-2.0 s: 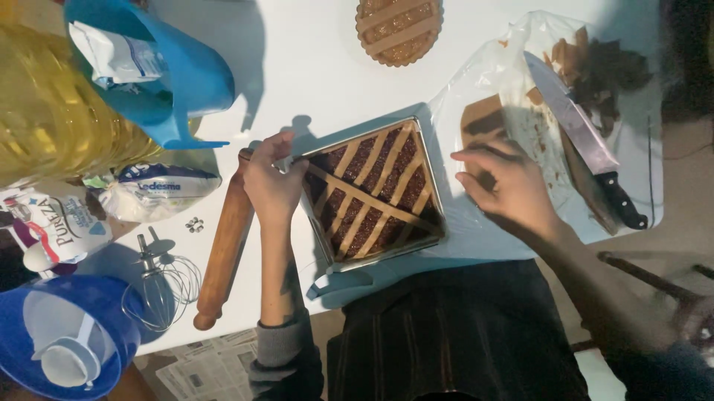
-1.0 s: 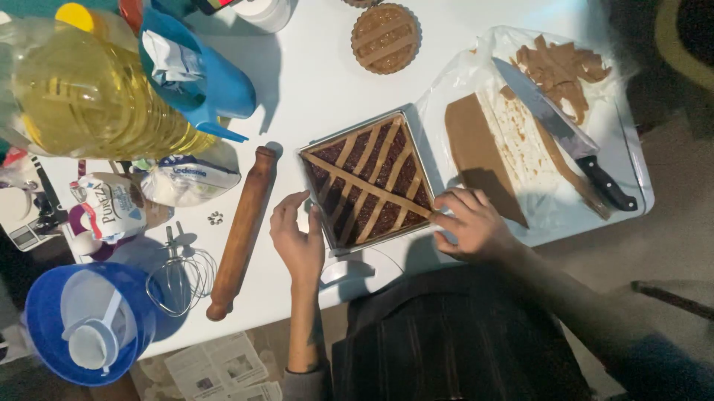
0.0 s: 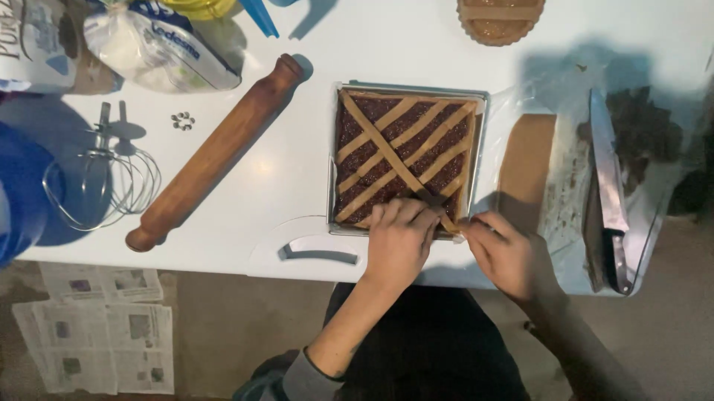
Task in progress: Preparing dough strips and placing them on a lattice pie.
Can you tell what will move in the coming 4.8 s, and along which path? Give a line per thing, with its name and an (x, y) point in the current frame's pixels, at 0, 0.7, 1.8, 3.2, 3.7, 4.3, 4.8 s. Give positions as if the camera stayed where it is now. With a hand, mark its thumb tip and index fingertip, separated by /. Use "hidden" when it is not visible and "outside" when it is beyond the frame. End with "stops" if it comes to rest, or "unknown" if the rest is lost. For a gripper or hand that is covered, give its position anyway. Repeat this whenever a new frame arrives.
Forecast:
left hand: (435, 222)/(438, 213) (443, 226)/(442, 219) (440, 219)/(443, 211) (442, 207)/(448, 192) (443, 219)/(447, 204) (323, 123)/(305, 83) (319, 115)/(313, 86)
right hand: (469, 238)/(463, 224) (471, 236)/(461, 221) (461, 236)/(460, 226) (462, 235)/(460, 226) (465, 238)/(464, 227) (361, 146)/(333, 110) (352, 149)/(336, 107)

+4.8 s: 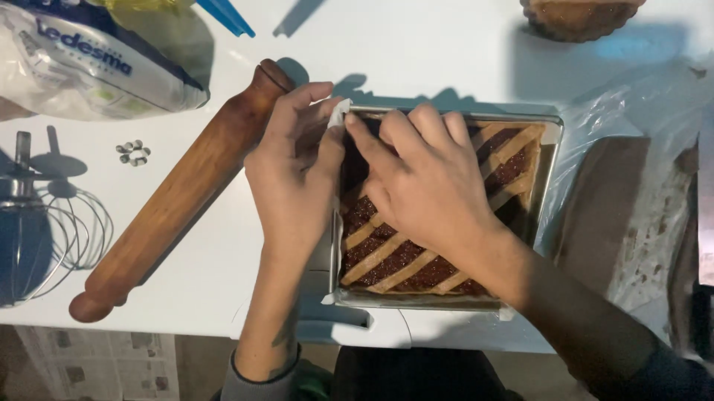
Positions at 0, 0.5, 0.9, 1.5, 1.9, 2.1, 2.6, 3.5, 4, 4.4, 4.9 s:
left hand: (331, 130)/(324, 87) (340, 128)/(325, 99) (339, 130)/(323, 101) (338, 127)/(318, 98) (338, 130)/(318, 101) (338, 129)/(320, 98) (337, 129)/(321, 96) (337, 134)/(317, 103) (337, 134)/(319, 102) (339, 139)/(356, 102) (334, 205)/(354, 159)
right hand: (376, 177)/(357, 119) (381, 174)/(357, 124) (377, 174)/(358, 121) (370, 174)/(355, 120) (371, 173)/(358, 118) (372, 171)/(357, 120) (368, 173)/(358, 121) (368, 180)/(365, 120) (361, 187)/(362, 126) (542, 164)/(523, 137) (495, 358)/(505, 318)

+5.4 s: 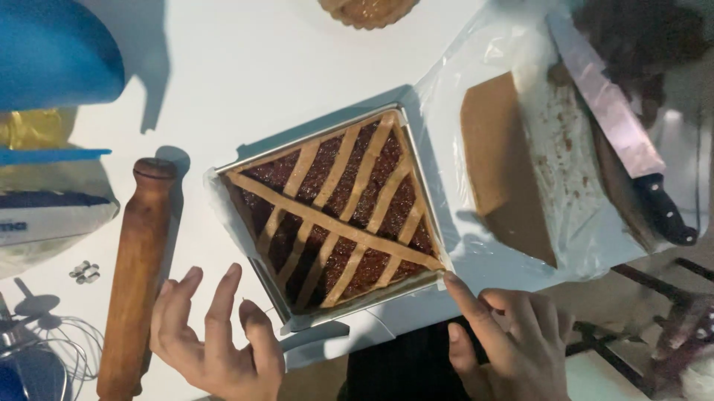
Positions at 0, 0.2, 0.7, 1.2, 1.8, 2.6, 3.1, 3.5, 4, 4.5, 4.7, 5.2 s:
large knife with black handle: (625, 131) (625, 131) (547, 132) (552, 121) (708, 81) (529, 206) (512, 216) (487, 186) (495, 173) (486, 173) (484, 170) (471, 173)
left hand: (244, 312)/(236, 272) (254, 318)/(239, 284) (324, 333)/(294, 304) (408, 368)/(386, 343) outside/(367, 381) (464, 247)/(463, 205) (433, 216)/(409, 176) (430, 186)/(419, 135) (421, 166)/(412, 111) (426, 164)/(415, 111) (419, 162)/(414, 112) (424, 165)/(407, 113)
right hand: (456, 325)/(457, 281) (465, 324)/(462, 283) (565, 210)/(593, 179) (576, 184)/(588, 153) (688, 166)/(683, 142) (523, 253)/(540, 204) (507, 263)/(523, 221) (480, 254)/(486, 212) (480, 256)/(484, 209) (476, 255)/(475, 213) (477, 256)/(476, 212) (467, 257)/(467, 211)

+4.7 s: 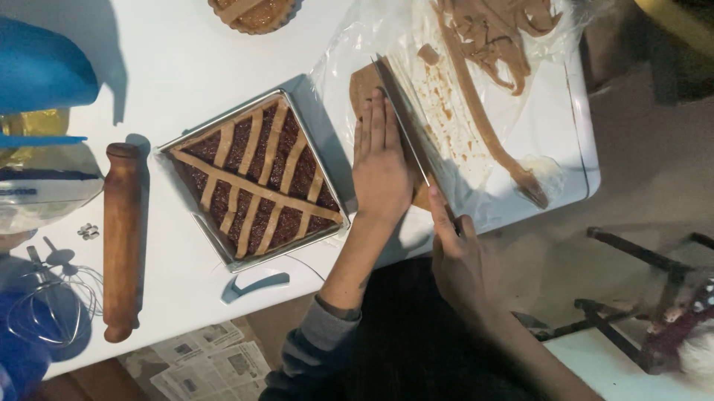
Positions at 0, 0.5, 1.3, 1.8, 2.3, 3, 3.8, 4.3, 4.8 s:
large knife with black handle: (415, 154) (412, 154) (412, 156) (416, 151) (413, 152) (401, 155) (427, 150) (432, 198) (449, 250)
right hand: (440, 231)/(435, 190) (431, 232)/(428, 190) (436, 232)/(431, 190) (444, 231)/(440, 182) (447, 235)/(428, 185) (430, 230)/(425, 183) (455, 220)/(461, 153) (460, 285)/(468, 227) (471, 325)/(471, 268)

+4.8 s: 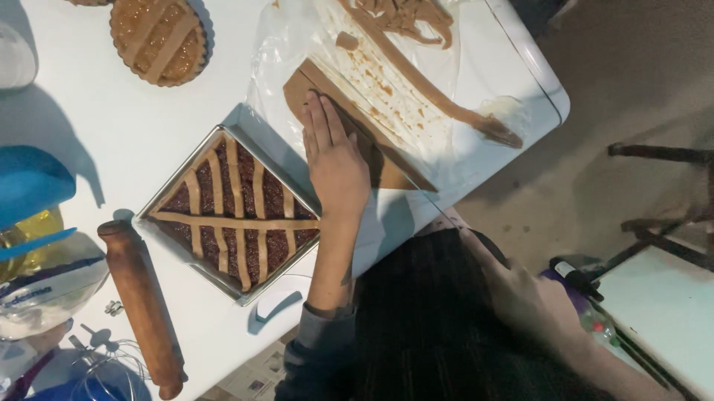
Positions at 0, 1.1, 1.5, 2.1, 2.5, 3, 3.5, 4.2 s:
large knife with black handle: (444, 214) (501, 152) (454, 37) (405, 69) (353, 64) stops
left hand: (354, 135)/(321, 98) (347, 135)/(316, 93) (335, 131)/(298, 94) (315, 103)/(295, 63) (297, 91)/(268, 45) (299, 89)/(261, 41) (303, 76)/(265, 31) (314, 67)/(254, 25)
right hand: (486, 280)/(469, 225) (520, 212)/(514, 174) (496, 85)/(474, 50) (432, 86)/(419, 63) (343, 75)/(314, 73) (314, 78)/(293, 64) (308, 81)/(294, 69) (315, 92)/(304, 72)

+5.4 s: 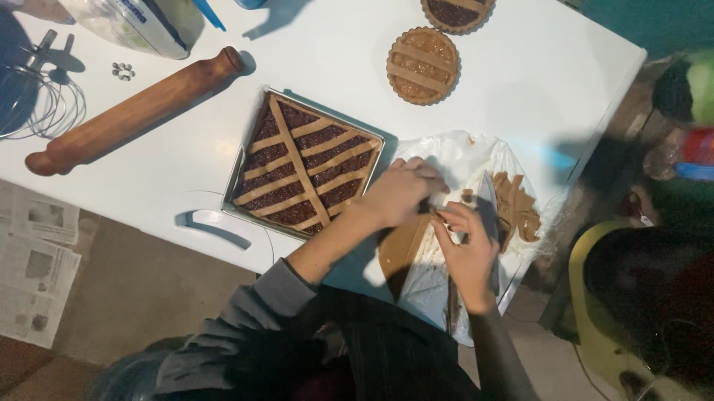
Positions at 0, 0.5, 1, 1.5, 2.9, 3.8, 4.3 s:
long flat dough strip: (416, 242) (418, 242) (415, 246) (409, 263) (385, 320) (305, 256) (308, 195)
left hand: (419, 213)/(444, 191) (430, 215)/(433, 207) (428, 233)/(434, 222) (414, 260)/(425, 249) (364, 389)/(380, 383) (271, 276)/(270, 246) (282, 142)/(282, 140)
right hand: (434, 221)/(451, 204) (430, 222)/(442, 205) (430, 230)/(439, 219) (428, 251)/(432, 239) (371, 371)/(388, 356) (320, 324)/(325, 307) (312, 264)/(325, 240)

